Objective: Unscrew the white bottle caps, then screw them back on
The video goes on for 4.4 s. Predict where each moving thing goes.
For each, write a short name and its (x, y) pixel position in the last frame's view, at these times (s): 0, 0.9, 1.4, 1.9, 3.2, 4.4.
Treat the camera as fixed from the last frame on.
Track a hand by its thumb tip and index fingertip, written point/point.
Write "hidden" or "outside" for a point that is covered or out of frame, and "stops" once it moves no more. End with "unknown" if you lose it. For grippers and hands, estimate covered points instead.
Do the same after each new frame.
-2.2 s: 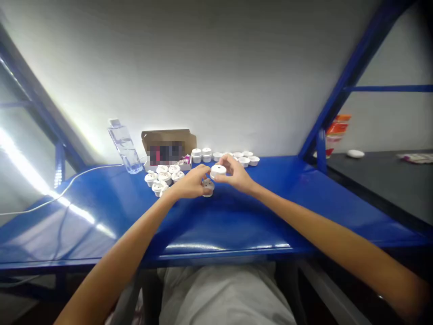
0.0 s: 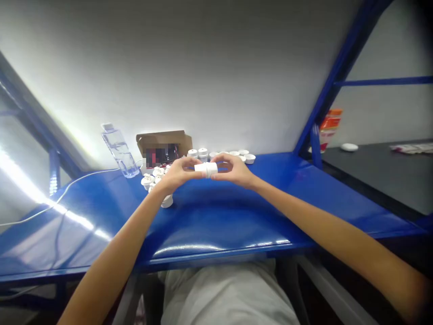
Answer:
right hand: (212, 179)/(213, 165) (212, 179)/(214, 164) (212, 180)/(213, 165) (211, 174)/(213, 167) (213, 163)/(212, 160) (211, 169)/(211, 170)

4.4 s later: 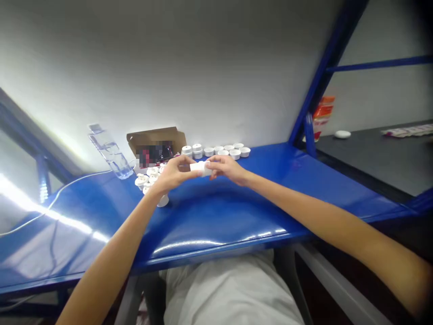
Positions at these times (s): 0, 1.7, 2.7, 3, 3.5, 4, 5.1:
white bottle cap: (208, 168) (186, 155) stops
small white bottle body: (197, 169) (185, 162) stops
white bottle cap: (209, 151) hidden (210, 169) (205, 168) (201, 165) (201, 167) (193, 177)
small white bottle body: hidden hidden (197, 182) (196, 177) (191, 167) (192, 170) (184, 175)
left hand: (202, 174)/(196, 168) (178, 179)/(179, 170) (200, 189)/(201, 178) (201, 183)/(201, 172) (195, 159)/(196, 168) (197, 161)/(196, 171) (184, 151)/(187, 172)

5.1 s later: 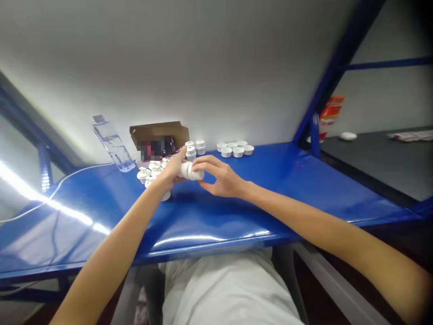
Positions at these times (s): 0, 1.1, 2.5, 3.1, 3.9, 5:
white bottle cap: (198, 172) (202, 166) (204, 170) (205, 155) (201, 148) (201, 148)
small white bottle body: (187, 170) (195, 167) (198, 170) (205, 164) (201, 154) (201, 154)
white bottle cap: (227, 152) (227, 152) (227, 152) (227, 152) (225, 154) (209, 168)
small white bottle body: (166, 163) (166, 163) (166, 163) (166, 163) hidden (197, 177)
left hand: (187, 146)/(190, 167) (193, 150)/(192, 165) (195, 158)/(194, 165) (204, 180)/(203, 180) (193, 172)/(191, 168) (200, 176)/(200, 170)
right hand: (201, 180)/(192, 173) (199, 170)/(201, 160) (200, 167)/(203, 163) (214, 168)/(207, 152) (224, 163)/(223, 148) (204, 177)/(204, 168)

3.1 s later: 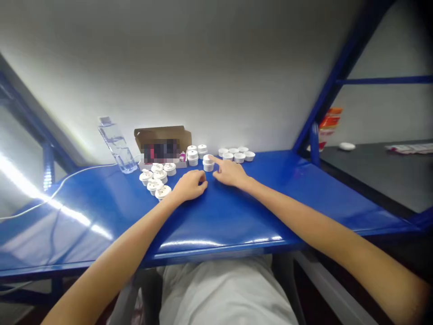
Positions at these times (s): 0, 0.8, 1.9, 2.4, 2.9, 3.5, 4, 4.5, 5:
small white bottle body: (208, 168) (204, 159) stops
white bottle cap: (228, 156) (227, 159) (212, 172) (210, 172) (207, 170) (205, 173) (210, 170) (214, 167) (214, 168)
small white bottle body: (170, 169) hidden (200, 180) (200, 180) (200, 182) (202, 183) (203, 174) (203, 167) (203, 169)
left hand: (206, 184)/(205, 184) (196, 176)/(193, 172) (202, 180)/(203, 174) (204, 180)/(203, 174) (203, 180)/(203, 173) (206, 186)/(207, 172) (207, 184)/(204, 168) (207, 171)/(208, 170) (209, 176)/(210, 166)
right hand: (216, 172)/(210, 157) (226, 168)/(225, 153) (206, 181)/(206, 172) (209, 180)/(203, 170) (210, 177)/(200, 170) (205, 183)/(196, 169) (209, 182)/(202, 166) (211, 180)/(213, 162) (210, 169)/(212, 171)

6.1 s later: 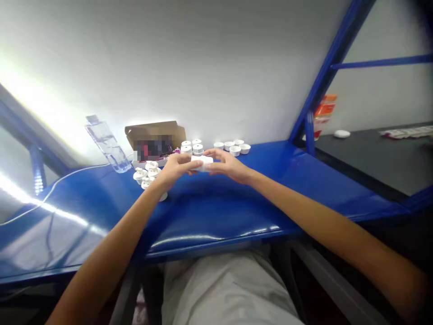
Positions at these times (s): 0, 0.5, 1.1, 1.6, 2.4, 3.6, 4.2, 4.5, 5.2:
white bottle cap: (208, 162) (209, 162) (211, 165) (214, 154) (207, 141) stops
small white bottle body: (197, 163) (198, 163) (203, 170) (214, 162) (207, 148) stops
white bottle cap: (219, 145) (219, 145) (219, 145) (219, 145) (216, 148) (203, 157) (205, 163) (206, 160) (206, 165)
small white bottle body: (154, 172) (154, 172) (154, 172) (154, 172) (154, 172) (200, 178) (196, 168) stops
left hand: (203, 164)/(202, 164) (205, 168)/(203, 160) (209, 175)/(205, 168) (210, 184)/(209, 181) (209, 187)/(208, 185) (200, 177)/(196, 167) (203, 176)/(196, 162) (201, 165)/(201, 161) (197, 156)/(200, 169)
right hand: (205, 165)/(205, 157) (206, 160)/(208, 166) (208, 159)/(213, 158) (219, 160)/(217, 153) (217, 157)/(216, 136) (203, 165)/(203, 151) (205, 172)/(203, 163) (208, 170)/(205, 158) (209, 175)/(201, 163)

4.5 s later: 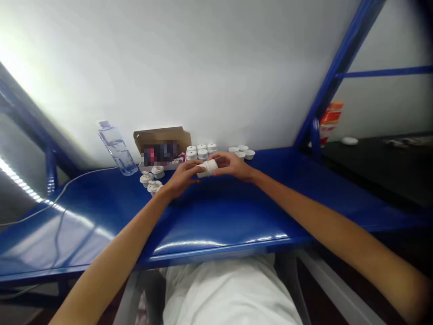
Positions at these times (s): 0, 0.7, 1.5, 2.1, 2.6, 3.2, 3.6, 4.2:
white bottle cap: (212, 165) (211, 170) (210, 168) (215, 168) (219, 168) (220, 167) (223, 158) (216, 154)
small white bottle body: (202, 170) (201, 171) (201, 169) (205, 169) (209, 171) (213, 171) (222, 165) (216, 161)
left hand: (206, 169)/(206, 166) (202, 160)/(204, 174) (203, 161)/(206, 169) (210, 167)/(207, 163) (214, 176)/(211, 166) (213, 180)/(216, 164) (213, 188)/(213, 189) (190, 169)/(182, 172)
right hand: (212, 175)/(209, 163) (213, 180)/(206, 168) (209, 179)/(206, 163) (211, 158)/(214, 173) (215, 159)/(218, 170) (217, 157)/(220, 170) (222, 159)/(224, 155) (221, 164)/(220, 156)

